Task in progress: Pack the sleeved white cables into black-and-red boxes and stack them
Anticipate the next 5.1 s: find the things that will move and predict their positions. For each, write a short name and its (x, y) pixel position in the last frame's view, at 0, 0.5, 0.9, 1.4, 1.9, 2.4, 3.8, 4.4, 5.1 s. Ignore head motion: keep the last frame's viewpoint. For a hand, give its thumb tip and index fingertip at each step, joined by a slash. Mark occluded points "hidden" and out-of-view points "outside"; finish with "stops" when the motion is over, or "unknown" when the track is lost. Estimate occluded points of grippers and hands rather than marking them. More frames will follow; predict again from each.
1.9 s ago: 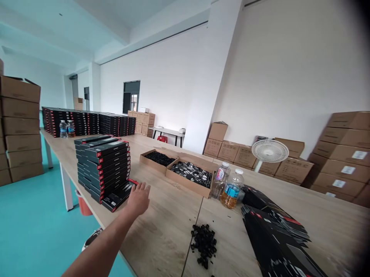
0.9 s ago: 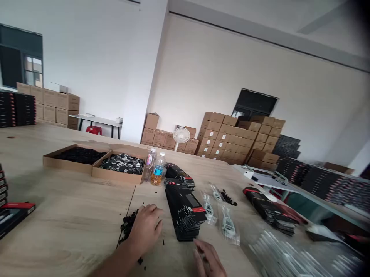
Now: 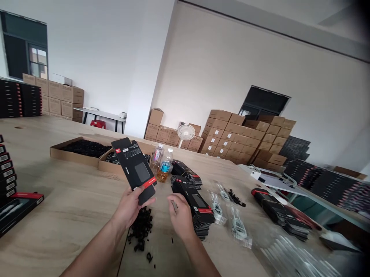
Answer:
black-and-red box: (135, 168) (154, 175) (158, 177) (177, 184) (183, 189) (177, 183) (189, 239) (167, 237) (170, 242)
left hand: (146, 185)/(148, 183) (155, 204)/(155, 198) (157, 207)/(157, 200) (168, 211)/(168, 210) (172, 212)/(176, 214) (172, 207)/(178, 213) (174, 214)/(181, 238) (164, 206)/(159, 198) (168, 207)/(170, 207)
right hand: (173, 203)/(166, 200) (155, 258)/(152, 257) (160, 245)/(156, 245) (166, 214)/(165, 219) (171, 213)/(166, 216) (178, 205)/(178, 206) (186, 210)/(180, 209) (170, 211)/(169, 199) (182, 202)/(175, 202)

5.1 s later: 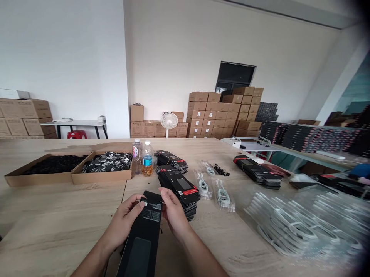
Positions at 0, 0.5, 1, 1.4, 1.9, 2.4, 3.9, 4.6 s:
black-and-red box: (143, 235) (146, 239) (147, 241) (140, 237) (161, 239) (172, 273) (165, 234) (160, 253)
sleeved white cable: (223, 195) (223, 195) (223, 195) (223, 195) (223, 195) (224, 199) (193, 234) (172, 240)
left hand: (145, 200)/(150, 199) (150, 209)/(155, 209) (151, 211)/(152, 201) (144, 200)/(146, 199) (150, 209)/(145, 213) outside/(180, 246) (140, 238)/(159, 212) (162, 234)/(160, 205)
right hand: (161, 191)/(157, 192) (160, 194)/(160, 204) (156, 203)/(159, 207) (155, 203)/(148, 197) (190, 186)/(186, 183) (232, 211)/(226, 212) (212, 261)/(195, 215) (189, 239)/(193, 213)

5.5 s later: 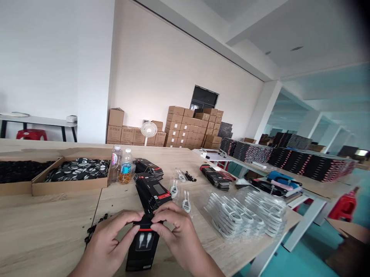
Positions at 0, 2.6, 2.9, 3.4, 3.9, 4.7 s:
black-and-red box: (143, 244) outside stops
black-and-red box: (154, 190) (154, 190) (154, 190) (145, 188) (87, 182) (99, 182)
left hand: (136, 227)/(141, 219) outside (124, 210)/(126, 211) (127, 210)/(137, 220) (104, 202)/(104, 197) (112, 207)/(113, 202)
right hand: (153, 224)/(151, 224) (152, 230)/(149, 229) (161, 217)/(163, 204) (149, 214)/(141, 205) (123, 212)/(116, 212) (130, 217)/(125, 220)

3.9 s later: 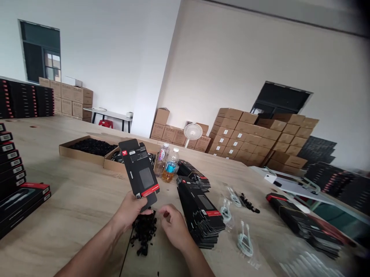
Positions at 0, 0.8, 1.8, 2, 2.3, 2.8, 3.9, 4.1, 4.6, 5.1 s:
black-and-red box: (140, 172) (150, 175) (162, 182) (164, 184) (170, 179) (167, 182) (162, 239) (160, 232) (173, 233) (162, 236)
left hand: (151, 197)/(151, 191) (157, 206)/(158, 200) (162, 214)/(161, 218) (164, 207)/(163, 212) (165, 206)/(166, 209) (168, 212)/(171, 218) (167, 217)/(170, 230) (162, 208)/(178, 230) (171, 212)/(168, 223) (164, 204)/(155, 190)
right hand: (164, 214)/(158, 211) (170, 223)/(165, 224) (171, 207)/(168, 211) (173, 207)/(170, 211) (172, 210)/(167, 212) (170, 215)/(165, 216) (194, 202)/(187, 204) (192, 211)/(183, 205) (174, 215)/(168, 208) (172, 212)/(174, 195)

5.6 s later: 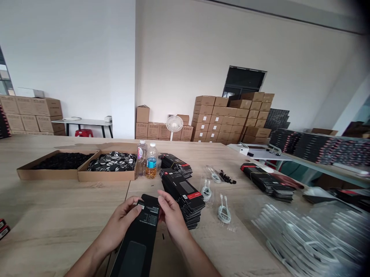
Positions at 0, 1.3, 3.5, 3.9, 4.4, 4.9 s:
black-and-red box: (140, 237) (144, 243) (169, 211) (168, 236) (168, 250) (171, 262)
sleeved white cable: (224, 211) (224, 211) (165, 210) (171, 233) (172, 241) (171, 241)
left hand: (144, 204)/(148, 203) (147, 211)/(149, 208) (152, 231)/(152, 206) (157, 229)/(154, 201) (154, 231)/(157, 223) (164, 226)/(174, 231)
right hand: (157, 197)/(153, 197) (154, 204)/(152, 209) (189, 242)/(200, 198) (186, 235)/(189, 206) (187, 236)/(185, 232) (182, 226)/(176, 225)

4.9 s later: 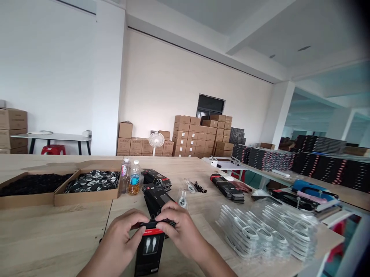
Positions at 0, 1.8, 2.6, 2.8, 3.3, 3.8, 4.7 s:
black-and-red box: (150, 248) outside stops
black-and-red box: (160, 198) (160, 198) (113, 199) (96, 194) (116, 191) (121, 191) (140, 192)
left hand: (145, 224)/(152, 227) (29, 242)/(38, 219) (122, 208)/(128, 207) (113, 209)/(113, 205) (121, 218)/(122, 214) (126, 218)/(126, 213) (134, 216)/(138, 219)
right hand: (158, 222)/(154, 223) (153, 238)/(151, 244) (139, 217)/(132, 205) (135, 217)/(128, 219) (134, 232)/(127, 232) (137, 234)/(134, 236) (131, 220)/(134, 221)

